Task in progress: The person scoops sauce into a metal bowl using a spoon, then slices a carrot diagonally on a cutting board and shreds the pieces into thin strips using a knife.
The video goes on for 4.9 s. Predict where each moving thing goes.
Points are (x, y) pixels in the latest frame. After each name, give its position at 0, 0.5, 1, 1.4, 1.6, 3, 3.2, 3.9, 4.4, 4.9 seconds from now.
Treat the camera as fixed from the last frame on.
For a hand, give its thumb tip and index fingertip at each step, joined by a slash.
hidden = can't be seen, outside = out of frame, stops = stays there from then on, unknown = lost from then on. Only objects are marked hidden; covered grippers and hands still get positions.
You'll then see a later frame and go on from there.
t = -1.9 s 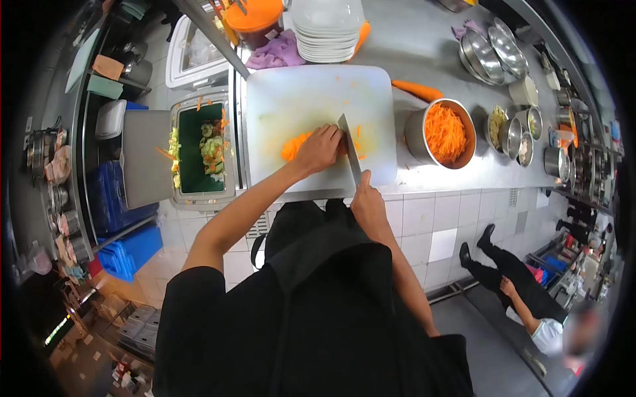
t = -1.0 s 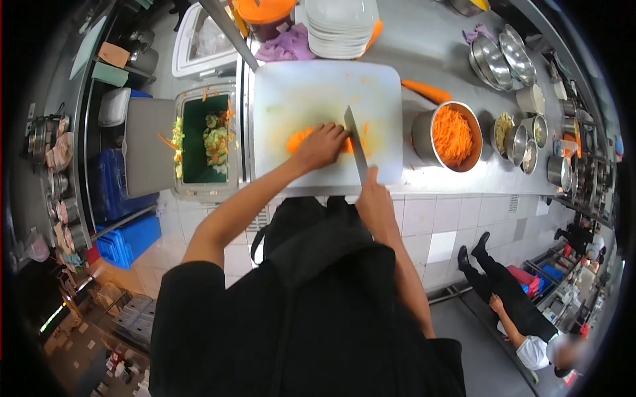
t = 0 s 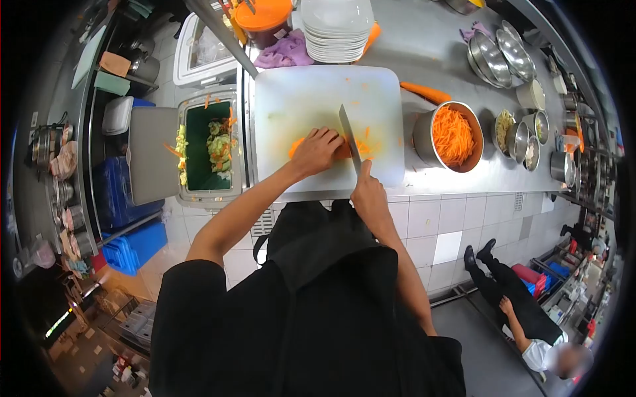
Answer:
steel cleaver: (351, 142) (350, 151) (349, 148) (348, 154) (348, 152) (343, 149) (340, 146) (337, 150) (337, 153) (335, 146)
pile of cut carrot pieces: (320, 147) (323, 147) (327, 147) (330, 147) (331, 147) stops
left hand: (332, 148)/(340, 139) (332, 147)/(341, 135) (333, 145)/(338, 134) (333, 148)/(337, 136) (333, 145)/(337, 134) (330, 145)/(332, 134) (331, 149)/(332, 138) (329, 145)/(328, 137) stops
right hand: (362, 183)/(365, 170) (358, 190)/(362, 176) (356, 190)/(362, 173) (356, 194)/(362, 179) (358, 194)/(363, 177) (350, 194)/(354, 178) (350, 195)/(356, 177) (345, 191)/(350, 174) (347, 197)/(349, 184) (345, 190)/(350, 171)

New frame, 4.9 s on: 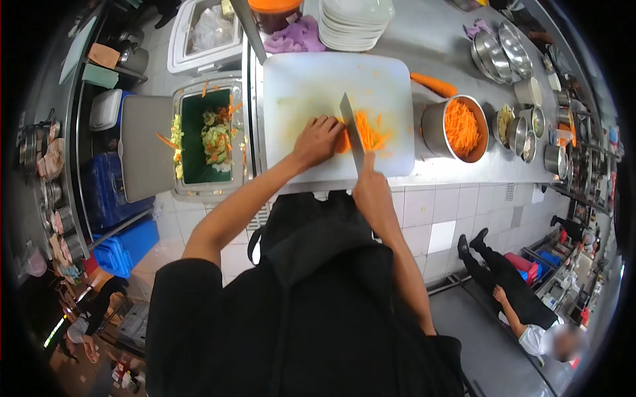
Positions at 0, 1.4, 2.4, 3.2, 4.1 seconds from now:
steel cleaver: (353, 134) (346, 136) (370, 134) (358, 137) (354, 138)
right hand: (363, 179)/(368, 160) (357, 176)/(361, 161) (377, 175)/(382, 163) (367, 180)/(370, 164) (365, 179)/(368, 164)

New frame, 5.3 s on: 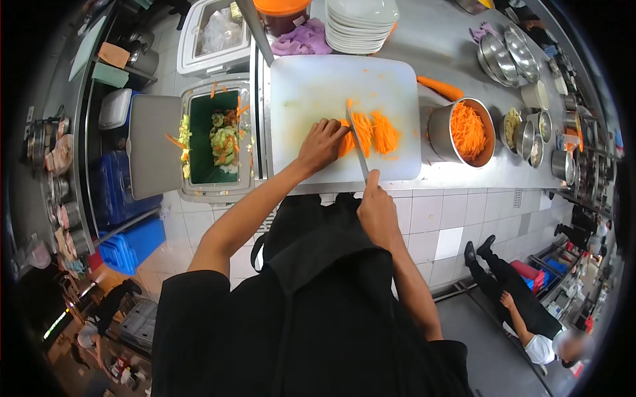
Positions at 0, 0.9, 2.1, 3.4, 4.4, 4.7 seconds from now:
steel cleaver: (358, 146) (349, 130) (347, 134) (343, 138) (336, 134) (334, 130)
left hand: (338, 138)/(345, 127) (341, 138)/(342, 126) (333, 134)/(336, 125) (326, 144)/(334, 132) (328, 142)/(331, 130) (325, 143)/(329, 131)
right hand: (370, 196)/(373, 181) (361, 174)/(364, 153) (357, 177)/(362, 159) (358, 181)/(359, 162) (350, 178)/(353, 159) (349, 172)/(351, 154)

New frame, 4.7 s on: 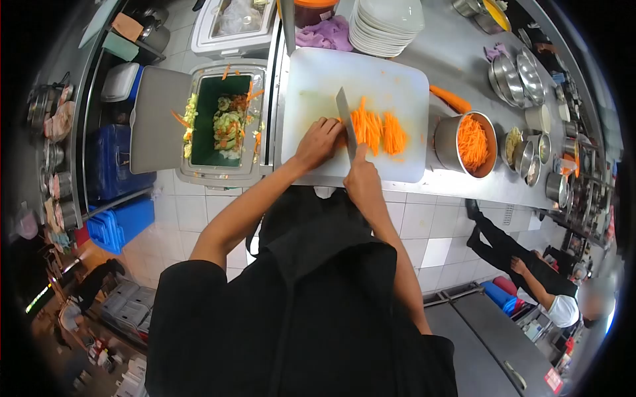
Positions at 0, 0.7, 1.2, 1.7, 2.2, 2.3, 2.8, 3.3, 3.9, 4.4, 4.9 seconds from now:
steel cleaver: (348, 125) (347, 127) (347, 137) (343, 134) (341, 135) (342, 134) (339, 133) (335, 132) (330, 133) (332, 134) (371, 141)
left hand: (336, 136)/(342, 125) (328, 135)/(330, 127) (329, 131)/(335, 126) (326, 135)/(337, 123) (324, 136)/(333, 127) (322, 135)/(332, 126) (321, 137)/(329, 129) (317, 134)/(325, 126) (313, 134)/(321, 126) (305, 134)/(309, 128) (327, 92)/(375, 116)
right hand: (358, 167)/(362, 150) (353, 172)/(359, 155) (359, 185)/(362, 167) (353, 178)/(355, 161) (351, 180)/(355, 163) (353, 182)/(356, 163) (346, 183)/(352, 164) (342, 179)/(349, 161) (342, 179)/(346, 163) (341, 172)/(351, 158) (375, 168)/(378, 164)

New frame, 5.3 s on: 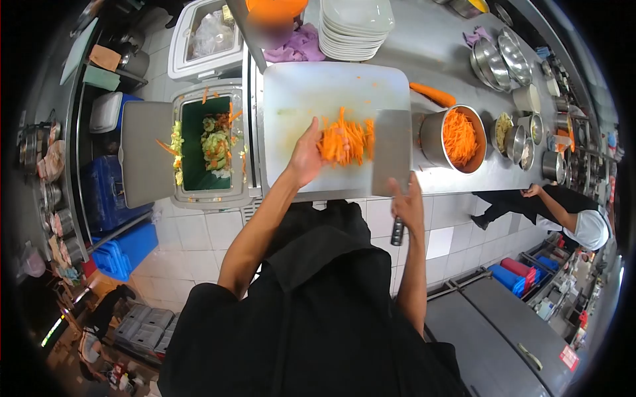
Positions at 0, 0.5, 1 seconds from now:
steel cleaver: (392, 154) (393, 163) (371, 155)
pile of cut carrot pieces: (346, 141) (361, 140) (363, 133)
left hand: (315, 115)/(342, 127) (362, 142)/(340, 115) (377, 134)/(365, 117)
right hand: (392, 178)/(399, 174) (389, 182)/(395, 179) (365, 175)/(377, 170)

